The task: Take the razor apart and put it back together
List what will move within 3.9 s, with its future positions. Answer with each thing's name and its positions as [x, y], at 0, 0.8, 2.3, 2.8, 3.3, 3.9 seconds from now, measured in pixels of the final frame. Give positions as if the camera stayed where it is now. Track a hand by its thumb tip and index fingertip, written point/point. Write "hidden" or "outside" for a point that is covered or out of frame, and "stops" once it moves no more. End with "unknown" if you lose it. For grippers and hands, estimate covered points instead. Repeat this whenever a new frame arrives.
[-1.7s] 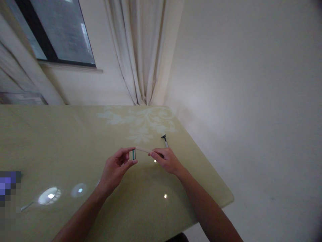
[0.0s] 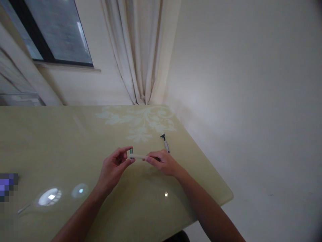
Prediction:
green and black razor cartridge: [131, 153] [132, 154] [142, 151] [155, 141] [153, 143] [155, 143]
white toothbrush with dark bristles: [143, 157] [143, 156] [166, 132] [174, 132] [176, 137] [176, 140]
left hand: [134, 157]/[133, 148] [134, 158]/[133, 148] [144, 156]/[142, 147] [156, 144]/[154, 139] [153, 145]/[152, 140] [153, 148]/[152, 141]
right hand: [146, 157]/[145, 162] [147, 156]/[146, 161] [166, 134]/[164, 137] [173, 133]/[171, 137] [176, 139]/[174, 141] [176, 141]/[176, 141]

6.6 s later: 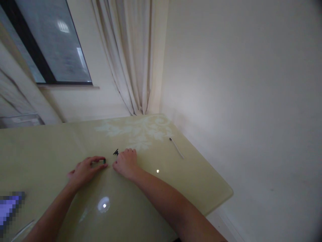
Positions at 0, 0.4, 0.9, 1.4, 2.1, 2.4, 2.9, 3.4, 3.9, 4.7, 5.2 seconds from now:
white toothbrush with dark bristles: [177, 148] [166, 149] [151, 150] [129, 150] [131, 154] stops
silver and black razor handle: [117, 155] [118, 163] [118, 163] [118, 163] [113, 160] [143, 157] [147, 164] [146, 170] stops
green and black razor cartridge: [115, 152] [115, 152] [115, 152] [115, 152] [113, 149] [145, 141] [138, 157] [136, 167] stops
left hand: [106, 163]/[103, 160] [106, 162]/[105, 159] [107, 158]/[105, 156] [122, 168]/[114, 176] [114, 165]/[111, 172] [141, 167]/[138, 173] [135, 162]/[134, 154] [139, 172]/[140, 162] [140, 173]/[141, 163] [140, 175]/[140, 160] [138, 172]/[139, 161]
right hand: [114, 162]/[120, 160] [159, 142]/[161, 141] [151, 151]/[151, 150] [128, 155]/[127, 153] [144, 153]/[144, 157] [151, 146]/[143, 151] [144, 155]/[143, 167] [142, 164]/[145, 176] [142, 166]/[148, 175] stops

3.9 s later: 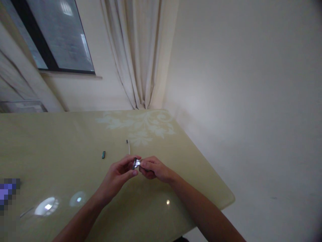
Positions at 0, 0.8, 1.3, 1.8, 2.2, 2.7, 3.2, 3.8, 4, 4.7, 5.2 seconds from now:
silver and black razor handle: [145, 167] [144, 167] [144, 166] [143, 165] [143, 165] [143, 166] [152, 157] [170, 140] [170, 140] [162, 147] [157, 150]
green and black razor cartridge: [135, 164] [135, 164] [136, 163] [135, 163] [135, 164] [135, 164] [138, 162] [160, 141] stops
left hand: [139, 170]/[140, 159] [138, 172]/[140, 156] [136, 168]/[138, 157] [137, 169]/[139, 157] [137, 170]/[139, 157] [137, 171]/[138, 158] [139, 168]/[140, 155] [159, 146]/[159, 142] [159, 146]/[159, 143] [103, 152]/[101, 148] [104, 156]/[103, 153]
right hand: [141, 163]/[146, 173] [141, 164]/[148, 172] [141, 163]/[148, 171] [142, 163]/[148, 172] [142, 163]/[145, 174] [142, 164]/[142, 176] [152, 149]/[154, 163] [174, 131]/[170, 143] [174, 131]/[169, 143] [163, 138]/[161, 150] [156, 143]/[156, 156]

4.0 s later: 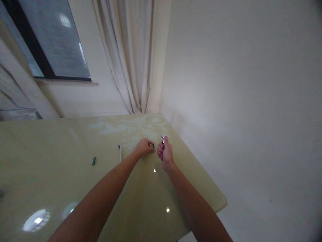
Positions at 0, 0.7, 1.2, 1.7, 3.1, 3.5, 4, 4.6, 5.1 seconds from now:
green and black razor cartridge: [94, 161] [94, 161] [94, 160] [124, 164] [124, 172] [123, 163] [126, 167] [126, 168] [116, 160]
silver and black razor handle: [163, 144] [154, 151] [148, 154] [141, 158] [138, 174] [143, 165] [141, 162] [140, 163] [135, 167]
left hand: [154, 150]/[154, 147] [95, 158]/[94, 154] [96, 162]/[96, 159] [130, 171]/[130, 160] [129, 170]/[135, 173] [127, 169]/[130, 161] [131, 173]/[132, 161] [132, 174]/[133, 162] [119, 166]/[125, 158]
right hand: [166, 135]/[162, 147] [155, 141]/[153, 154] [148, 147]/[148, 160] [133, 160]/[133, 167] [132, 178]/[129, 170] [132, 169]/[131, 163] [129, 167]/[133, 170] [128, 170]/[133, 171] [135, 159]/[129, 173]

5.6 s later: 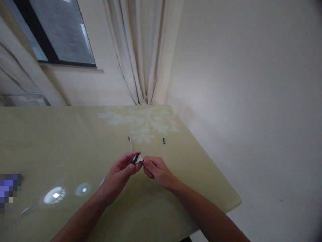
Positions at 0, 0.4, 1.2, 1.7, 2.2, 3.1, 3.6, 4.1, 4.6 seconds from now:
green and black razor cartridge: [135, 159] [136, 160] [137, 162] [138, 163] [137, 165] [137, 163] [134, 158] [168, 131] [170, 134]
silver and black razor handle: [143, 161] [143, 162] [145, 163] [144, 165] [145, 165] [149, 164] [148, 159] [175, 137] [174, 139]
left hand: [135, 164]/[138, 154] [137, 165]/[139, 154] [139, 167]/[139, 156] [140, 170]/[141, 157] [139, 172]/[139, 159] [141, 169]/[142, 156] [137, 163]/[138, 153] [134, 156]/[126, 165] [131, 155]/[126, 164]
right hand: [145, 160]/[142, 174] [144, 160]/[148, 174] [144, 162]/[145, 175] [144, 164]/[148, 176] [144, 165]/[144, 177] [142, 166]/[139, 167] [142, 164]/[141, 161] [170, 137]/[170, 140] [173, 138]/[173, 141]

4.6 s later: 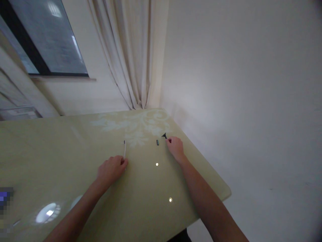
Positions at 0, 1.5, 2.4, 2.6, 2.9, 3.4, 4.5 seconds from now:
white toothbrush with dark bristles: [125, 153] [155, 143] [145, 160] [145, 156] [145, 157] [143, 155] [131, 161]
green and black razor cartridge: [157, 143] [141, 157] [135, 165] [136, 167] [139, 168] [133, 161] [126, 158]
left hand: [126, 159]/[122, 168] [144, 160]/[140, 153] [138, 169]/[133, 161] [133, 166]/[133, 171] [140, 174]/[138, 162] [134, 167]/[134, 157] [130, 160]/[129, 153]
right hand: [167, 139]/[167, 142] [146, 147]/[147, 152] [136, 164]/[138, 168] [138, 165]/[141, 166] [136, 166]/[140, 167] [142, 151]/[135, 162] [138, 159]/[134, 166]

